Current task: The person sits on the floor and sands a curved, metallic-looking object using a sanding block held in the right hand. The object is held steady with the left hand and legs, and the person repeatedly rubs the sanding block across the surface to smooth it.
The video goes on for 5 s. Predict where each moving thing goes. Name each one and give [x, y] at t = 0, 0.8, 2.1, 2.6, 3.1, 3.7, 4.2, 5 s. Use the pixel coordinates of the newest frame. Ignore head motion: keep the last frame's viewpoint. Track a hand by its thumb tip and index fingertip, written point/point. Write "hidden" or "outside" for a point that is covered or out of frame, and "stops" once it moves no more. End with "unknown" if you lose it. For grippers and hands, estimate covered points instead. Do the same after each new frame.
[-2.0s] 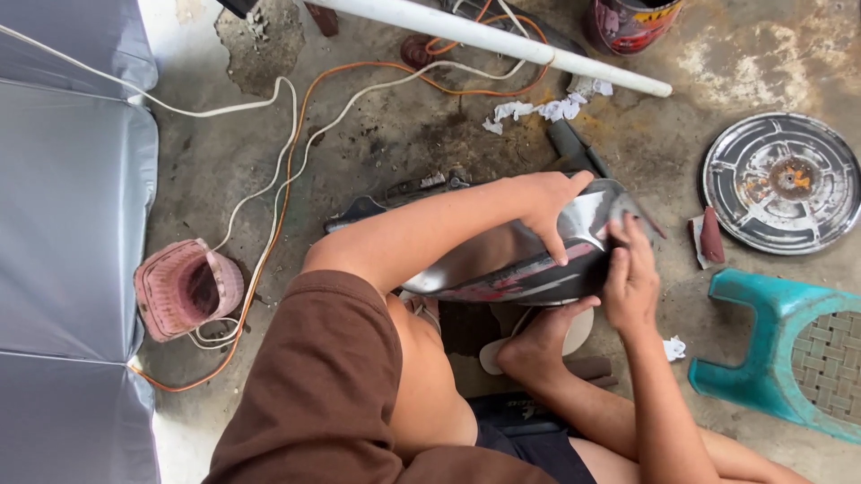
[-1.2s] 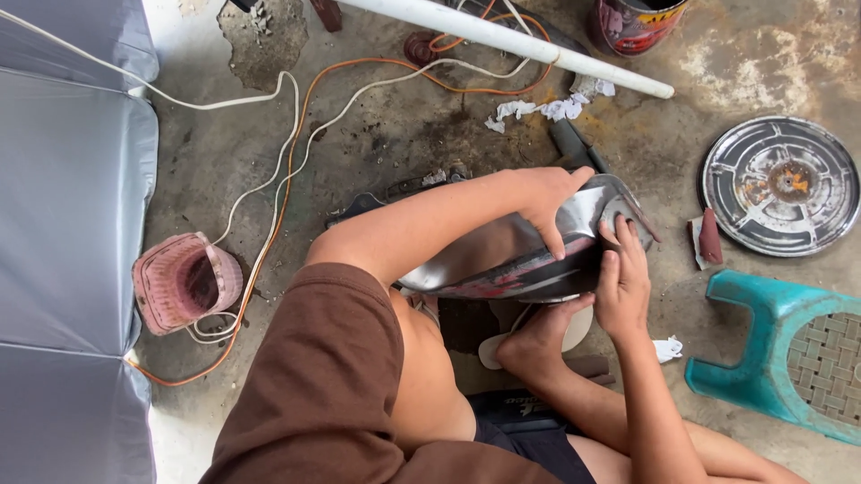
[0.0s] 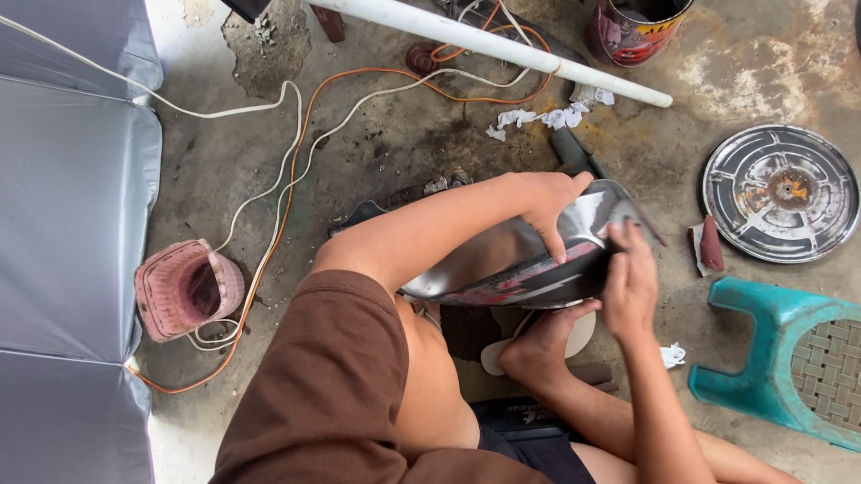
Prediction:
folded gray sandpaper piece: [632, 222] [621, 228] [621, 219] [618, 218] [620, 214] [652, 228] [612, 208] [642, 215]
left hand: [561, 266]/[583, 173] [560, 263]/[579, 173] [592, 254]/[591, 163] [686, 406]/[690, 354] [637, 394]/[659, 355] [714, 421]/[716, 373] [628, 376]/[619, 371] [594, 191]/[579, 184]
right hand: [619, 256]/[609, 225] [560, 280]/[594, 228] [558, 267]/[590, 223] [572, 272]/[602, 219] [567, 277]/[592, 224] [625, 269]/[620, 237] [599, 242]/[587, 214] [626, 246]/[619, 213]

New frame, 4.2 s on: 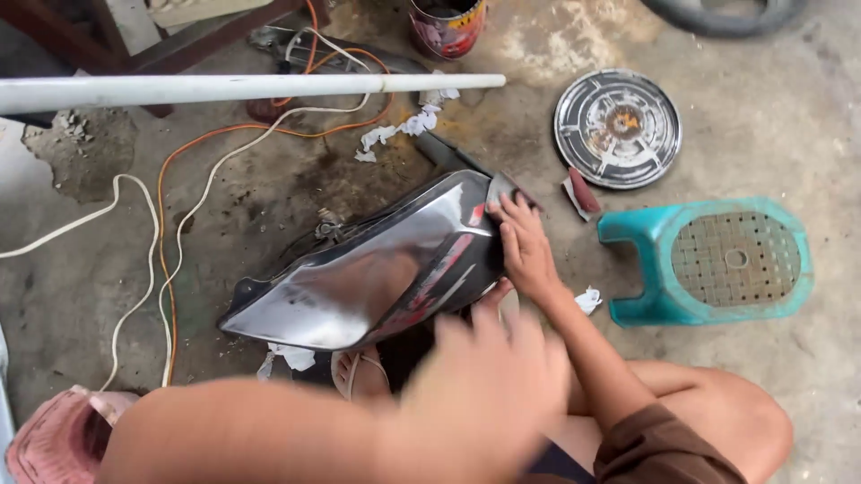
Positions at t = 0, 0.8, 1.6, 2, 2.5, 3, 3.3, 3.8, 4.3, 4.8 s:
metal motorcycle fuel tank: [377, 269] [405, 265] [410, 265] [415, 266] [416, 263] [413, 261] [410, 263] [407, 264] [402, 269] [398, 267]
folded gray sandpaper piece: [507, 194] [533, 192] [527, 204] [535, 194] [529, 200] [539, 188] [537, 191] [530, 192] [534, 194] [519, 219]
left hand: [534, 357]/[527, 354] [481, 185]/[473, 179] [488, 191]/[474, 174] [489, 196]/[472, 173] [491, 195]/[473, 169] [487, 193]/[468, 167] [488, 196]/[467, 169] [485, 195]/[467, 169] [484, 203]/[466, 171] [469, 208]/[459, 185]
right hand: [506, 227]/[488, 205] [529, 224]/[514, 197] [511, 244]/[499, 215] [529, 226]/[515, 203] [513, 242]/[500, 214] [526, 224]/[522, 194] [505, 240]/[516, 196] [512, 234]/[515, 199] [503, 241]/[514, 203] [476, 267]/[490, 222]

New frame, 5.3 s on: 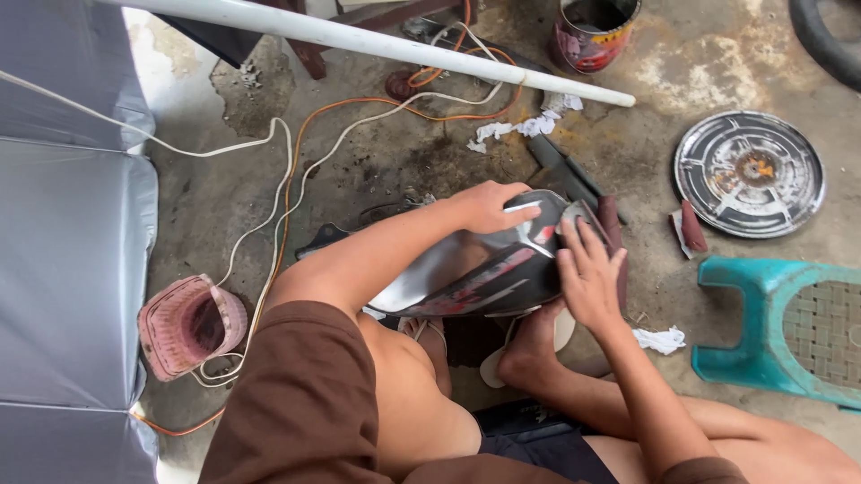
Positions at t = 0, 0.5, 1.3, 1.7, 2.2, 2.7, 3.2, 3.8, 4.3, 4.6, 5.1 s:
folded gray sandpaper piece: [584, 223] [563, 225] [575, 220] [578, 216] [571, 213] [575, 208] [576, 203] [572, 205] [554, 218] [553, 216] [572, 194]
left hand: [537, 209]/[530, 199] [537, 204]/[528, 194] [542, 208]/[527, 195] [543, 205]/[526, 195] [548, 193]/[532, 200] [546, 193]/[527, 200] [544, 193]/[525, 202] [539, 188]/[522, 197] [535, 181]/[519, 192] [532, 181]/[515, 190] [537, 180]/[523, 194]
right hand: [562, 254]/[563, 223] [544, 265]/[536, 230] [557, 259]/[551, 225] [564, 251]/[558, 221] [544, 258]/[545, 219] [560, 242]/[556, 213] [563, 239]/[559, 212] [564, 238]/[557, 213] [533, 256]/[525, 226] [529, 255]/[525, 224] [558, 226]/[553, 202]

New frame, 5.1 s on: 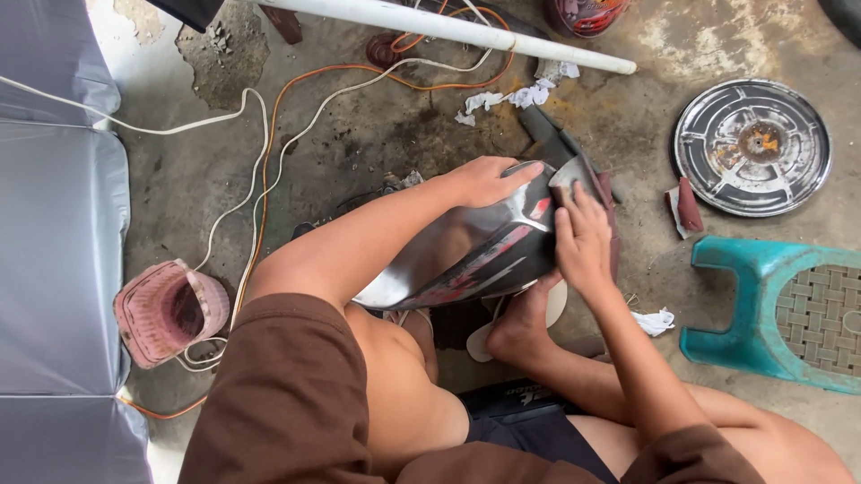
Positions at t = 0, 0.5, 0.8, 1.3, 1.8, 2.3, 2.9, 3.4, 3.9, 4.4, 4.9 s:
folded gray sandpaper piece: [576, 180] [557, 194] [560, 196] [569, 205] [575, 198] [560, 211] [561, 212] [565, 210] [584, 208] [571, 210] [563, 222]
right hand: [560, 214]/[556, 189] [547, 231]/[537, 203] [550, 233]/[541, 208] [554, 232]/[552, 202] [561, 221]/[555, 197] [534, 250]/[528, 212] [532, 283]/[533, 216] [534, 258]/[542, 211] [558, 234]/[553, 196] [552, 240]/[541, 202] [539, 247]/[527, 209]

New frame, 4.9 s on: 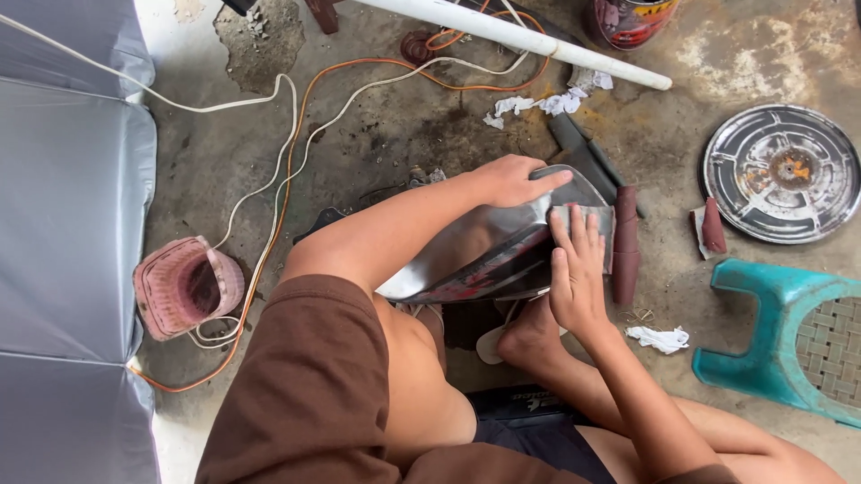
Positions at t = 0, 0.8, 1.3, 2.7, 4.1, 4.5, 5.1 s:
folded gray sandpaper piece: [585, 229] [594, 234] [604, 225] [584, 229] [605, 221] [590, 227] [588, 231]
right hand: [558, 252]/[549, 213] [568, 246]/[567, 210] [581, 231]/[580, 197] [554, 254]/[550, 216] [579, 234]/[581, 200] [556, 251]/[557, 212] [556, 251]/[563, 211]

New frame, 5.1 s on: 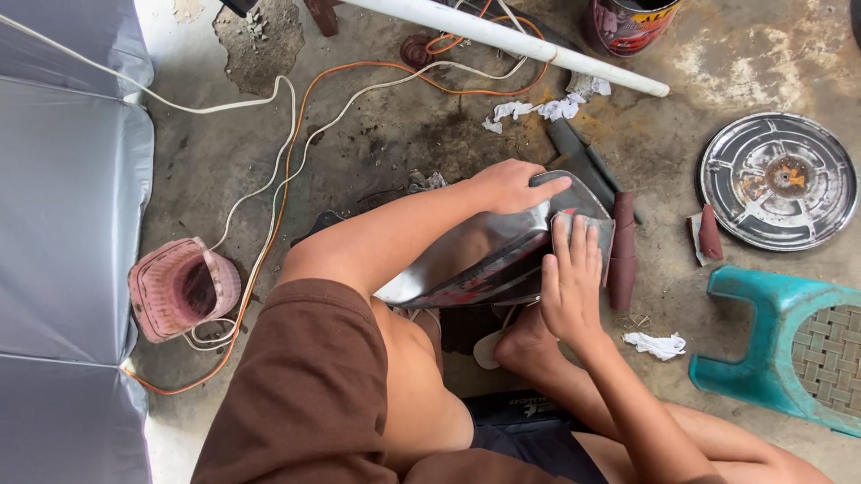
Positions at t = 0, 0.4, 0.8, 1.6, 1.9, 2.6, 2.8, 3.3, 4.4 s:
folded gray sandpaper piece: [587, 235] [592, 226] [606, 223] [587, 229] [598, 223] [599, 218] [580, 229] [597, 229] [602, 220]
right hand: [555, 255]/[562, 215] [563, 247]/[564, 210] [580, 233]/[581, 200] [556, 256]/[558, 216] [572, 241]/[570, 206] [577, 232]/[574, 200] [552, 253]/[550, 215] [569, 241]/[570, 207] [580, 232]/[578, 198]

